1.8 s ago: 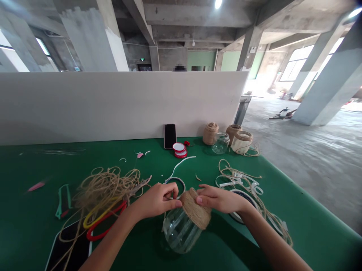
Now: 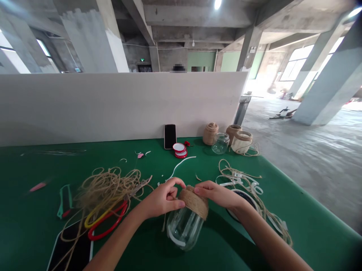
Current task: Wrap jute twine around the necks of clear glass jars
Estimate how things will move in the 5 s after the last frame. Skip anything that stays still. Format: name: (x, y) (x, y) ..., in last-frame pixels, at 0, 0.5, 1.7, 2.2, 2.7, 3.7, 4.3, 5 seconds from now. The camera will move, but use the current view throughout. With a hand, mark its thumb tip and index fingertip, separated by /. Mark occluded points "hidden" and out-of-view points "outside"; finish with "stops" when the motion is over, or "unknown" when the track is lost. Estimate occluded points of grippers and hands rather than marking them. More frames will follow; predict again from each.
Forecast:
clear glass jar with twine-wrapped neck: (187, 219) (189, 218) (185, 223) (186, 221) (187, 222) (193, 227) (188, 218) (187, 217)
left hand: (184, 204)/(185, 190) (183, 201)/(181, 197) (185, 211)/(186, 196) (179, 204)/(181, 194) (179, 202)/(182, 193) (188, 211)/(189, 201) (182, 204)/(183, 190) (180, 200)/(171, 200)
right hand: (194, 189)/(202, 200) (197, 190)/(204, 200) (190, 192)/(195, 205) (193, 193)/(201, 204) (198, 202)/(212, 206) (198, 187)/(204, 204) (197, 198)/(211, 202) (198, 201)/(213, 203)

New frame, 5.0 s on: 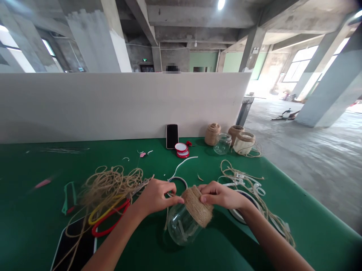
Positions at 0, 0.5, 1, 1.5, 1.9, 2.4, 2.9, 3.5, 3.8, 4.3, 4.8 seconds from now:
clear glass jar with twine-wrapped neck: (189, 216) (191, 219) (192, 223) (185, 211) (187, 213) (189, 218) stops
jute twine strand: (176, 196) (178, 200) (179, 202) (174, 196) (175, 198) (179, 203) (177, 199) (172, 194) (169, 191) (173, 188) (174, 184)
left hand: (183, 199)/(173, 199) (188, 205)/(184, 202) (190, 206)/(180, 204) (184, 200)/(180, 189) (188, 207)/(186, 189) (195, 217)/(187, 193) (181, 203)/(185, 194) (174, 195)/(174, 189) (165, 189)/(171, 188) (170, 185)/(169, 190) (170, 180)/(169, 184)
right hand: (201, 200)/(216, 203) (203, 197)/(215, 205) (195, 190)/(201, 202) (200, 196)/(212, 203) (201, 199)/(212, 205) (196, 196)/(208, 205) (197, 197)/(210, 203) stops

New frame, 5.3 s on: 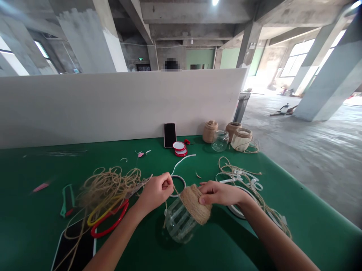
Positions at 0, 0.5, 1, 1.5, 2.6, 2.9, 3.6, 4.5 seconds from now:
clear glass jar with twine-wrapped neck: (187, 214) (187, 217) (190, 219) (192, 221) (190, 221) (189, 219) (194, 230) (197, 219)
jute twine strand: (173, 195) (179, 191) (181, 195) (185, 197) (182, 200) (182, 200) (183, 209) (182, 199)
left hand: (171, 186)/(170, 190) (177, 188)/(177, 193) (178, 190)/(179, 195) (183, 195)/(183, 200) (182, 201)/(180, 203) (182, 201)/(181, 200) (183, 213)/(187, 205) (190, 204)/(190, 190)
right hand: (199, 201)/(213, 201) (204, 212)/(216, 210) unknown

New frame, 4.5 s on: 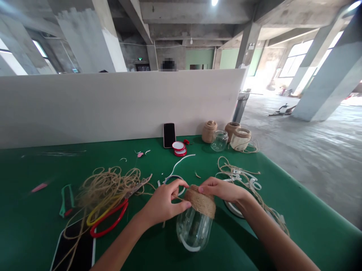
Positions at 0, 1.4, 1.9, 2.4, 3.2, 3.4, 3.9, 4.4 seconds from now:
clear glass jar with twine-wrapped neck: (196, 218) (193, 211) (194, 209) (193, 209) (194, 213) stops
jute twine strand: (181, 199) (181, 208) (180, 199) (179, 195) (179, 200) stops
left hand: (189, 203)/(189, 190) (192, 218)/(187, 191) (183, 202)/(186, 189) (183, 196)/(181, 200) (186, 205)/(188, 188) (187, 205)/(187, 187) (191, 206)/(190, 189) (192, 205)/(190, 188)
right hand: (198, 189)/(205, 202) (196, 193)/(206, 203) (196, 186)/(209, 195) (198, 187)/(211, 195) (199, 203)/(197, 191) (199, 211)/(197, 190) (204, 211)/(199, 191) (206, 211)/(201, 191)

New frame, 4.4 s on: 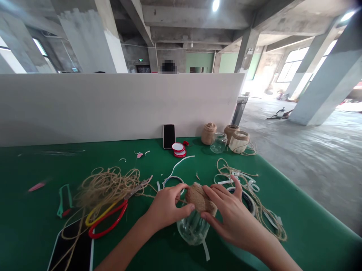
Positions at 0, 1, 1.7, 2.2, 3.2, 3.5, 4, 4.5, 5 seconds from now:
clear glass jar with twine-wrapped neck: (196, 215) (196, 216) (196, 216) (196, 217) (200, 218) (200, 218) (202, 222) (205, 224) (207, 224)
jute twine strand: (182, 201) (183, 203) (182, 202) (182, 203) (183, 201) (183, 200) (185, 205) (189, 208) (191, 209)
left hand: (192, 206)/(190, 189) (191, 207)/(190, 200) (192, 209)/(190, 199) (194, 211)/(192, 201) (192, 207)/(188, 201) (193, 207)/(190, 196) (195, 213)/(196, 187) (201, 218)/(201, 190) (199, 216)/(202, 186)
right hand: (206, 212)/(202, 192) (219, 219)/(203, 193) (217, 223)/(201, 194) (220, 222)/(204, 195) (210, 218)/(209, 202) (212, 220)/(209, 201) (219, 226)/(209, 204) (215, 218)/(203, 194) (215, 215)/(206, 193)

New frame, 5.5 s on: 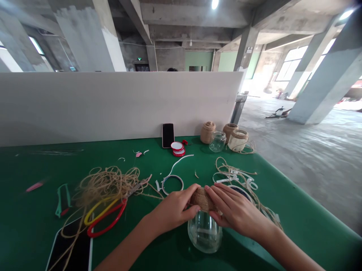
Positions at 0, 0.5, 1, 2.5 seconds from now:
clear glass jar with twine-wrapped neck: (205, 221) (205, 220) (208, 221) (190, 214)
jute twine strand: (189, 205) (191, 206) (194, 207) (182, 198)
left hand: (198, 208)/(203, 188) (198, 210)/(202, 187) (201, 213)/(206, 191) (188, 202)/(194, 188)
right hand: (212, 210)/(204, 190) (220, 211)/(207, 191) (213, 194)/(210, 195) (207, 196)/(202, 205)

